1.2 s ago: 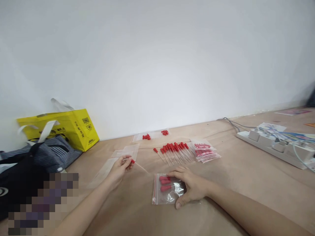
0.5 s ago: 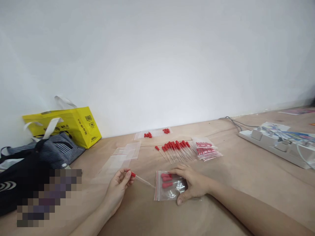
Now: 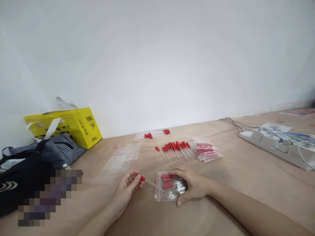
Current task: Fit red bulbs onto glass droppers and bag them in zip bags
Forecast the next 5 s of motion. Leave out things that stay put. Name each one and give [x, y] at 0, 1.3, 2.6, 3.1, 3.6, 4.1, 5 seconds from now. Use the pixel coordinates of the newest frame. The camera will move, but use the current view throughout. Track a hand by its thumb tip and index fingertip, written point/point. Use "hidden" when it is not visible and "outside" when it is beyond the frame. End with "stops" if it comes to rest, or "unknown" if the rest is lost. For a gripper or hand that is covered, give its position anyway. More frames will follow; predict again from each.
glass dropper with red bulb: [150, 184] [170, 188] [170, 188] [170, 188] [170, 188] hidden hidden
glass dropper with red bulb: [161, 154] [161, 154] [144, 169] [134, 187] [146, 188] [160, 186] hidden
left hand: [143, 175]/[140, 176] [152, 158]/[153, 157] [135, 171]/[139, 169] [121, 192]/[127, 189] [132, 193]/[139, 191] [155, 189]/[160, 188] [164, 191]/[164, 188]
right hand: [181, 212]/[168, 175] [181, 209]/[168, 174] [182, 209]/[169, 175] [182, 209]/[169, 175] [182, 210]/[168, 174] [182, 209]/[168, 175] [187, 197]/[174, 170]

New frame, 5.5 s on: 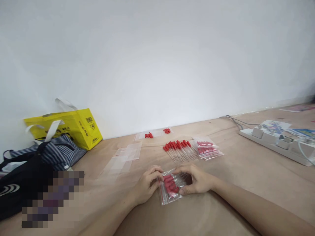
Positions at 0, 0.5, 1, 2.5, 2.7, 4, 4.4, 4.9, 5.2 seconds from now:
clear zip bag: [173, 186] [151, 206] [160, 172] [158, 169] [158, 169] [157, 167] stops
left hand: [160, 181]/[164, 183] [135, 218]/[132, 225] [156, 187]/[155, 184] [148, 183]/[152, 182] [149, 182]/[150, 183] [157, 178]/[161, 178] [156, 178]/[159, 180] [150, 180]/[149, 182] [148, 180]/[151, 180]
right hand: [182, 197]/[172, 175] [179, 186]/[174, 178] [171, 198]/[169, 181] [170, 177]/[174, 180] [170, 176]/[174, 180] [164, 175]/[167, 179] [164, 175]/[167, 180] [167, 172]/[167, 176] [167, 170]/[168, 175]

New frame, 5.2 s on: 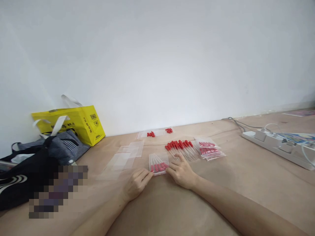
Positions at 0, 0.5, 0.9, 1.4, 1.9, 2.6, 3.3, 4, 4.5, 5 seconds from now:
clear zip bag: [158, 164] [158, 161] [156, 154] stops
clear zip bag: [111, 170] [111, 170] [111, 170] [111, 170] [112, 167] [131, 194] [160, 177] [159, 178] [159, 179] [160, 176]
left hand: [151, 176]/[154, 176] [164, 185]/[165, 167] [163, 167]/[164, 158] [138, 156]/[134, 153] [114, 169]/[116, 165] [129, 200]/[135, 188] [163, 185]/[165, 174] [164, 186]/[164, 174] [159, 181]/[163, 174] [158, 185]/[159, 170]
right hand: [169, 168]/[170, 173] [185, 159]/[179, 159] [184, 158]/[182, 160] [186, 154]/[187, 155] [185, 155]/[185, 157] [179, 163]/[178, 165] [173, 178]/[171, 172] [177, 176]/[178, 178] [177, 198]/[169, 182] [177, 186]/[171, 179]

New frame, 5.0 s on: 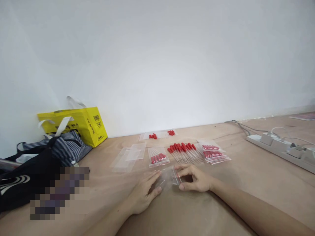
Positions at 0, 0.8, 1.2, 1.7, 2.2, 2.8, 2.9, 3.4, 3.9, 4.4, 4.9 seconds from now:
clear zip bag: [158, 157] [155, 157] [201, 140] [206, 145] [204, 142] stops
clear zip bag: [163, 179] [165, 182] [166, 181] [166, 180] [166, 182] [168, 182] stops
glass dropper with red bulb: hidden hidden hidden hidden [190, 150] [190, 163] [188, 164] [174, 177] [167, 184] stops
left hand: [161, 189]/[162, 173] [161, 190]/[163, 177] [161, 190]/[164, 177] [160, 189]/[163, 176] [160, 190]/[163, 177] [160, 190]/[162, 170] [160, 190]/[162, 170] [161, 192]/[164, 179] [161, 193]/[164, 180] [159, 193]/[163, 181] [158, 196]/[163, 181]
right hand: [180, 190]/[174, 182] [158, 155]/[161, 155] [205, 134]/[206, 138] [202, 138]/[204, 138] [182, 143]/[183, 144] [196, 149]/[196, 151] [194, 151]/[195, 153] [179, 176]/[182, 175] [177, 181]/[181, 185] [177, 144]/[179, 144] [192, 138]/[191, 137]

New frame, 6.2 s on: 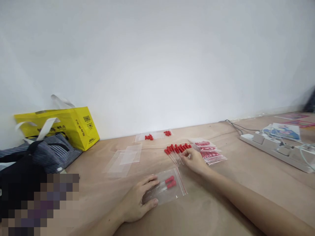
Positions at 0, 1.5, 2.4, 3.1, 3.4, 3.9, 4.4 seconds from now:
glass dropper with red bulb: hidden [176, 181] [170, 189] [170, 189] [170, 189] hidden hidden
glass dropper with red bulb: hidden hidden [184, 151] [192, 163] [180, 167] [168, 178] hidden
right hand: [182, 157]/[181, 158] [184, 175]/[185, 174] [179, 147]/[180, 148] [197, 151]/[197, 152] [186, 159]/[189, 160] [172, 172]/[173, 174] [176, 176]/[183, 181]

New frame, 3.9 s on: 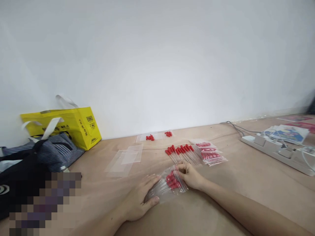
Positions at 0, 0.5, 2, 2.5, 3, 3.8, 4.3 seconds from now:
glass dropper with red bulb: hidden hidden [186, 164] [171, 177] hidden hidden hidden
right hand: [172, 172]/[174, 175] [176, 176]/[183, 181] [188, 160]/[190, 156] [177, 171]/[179, 171] unknown

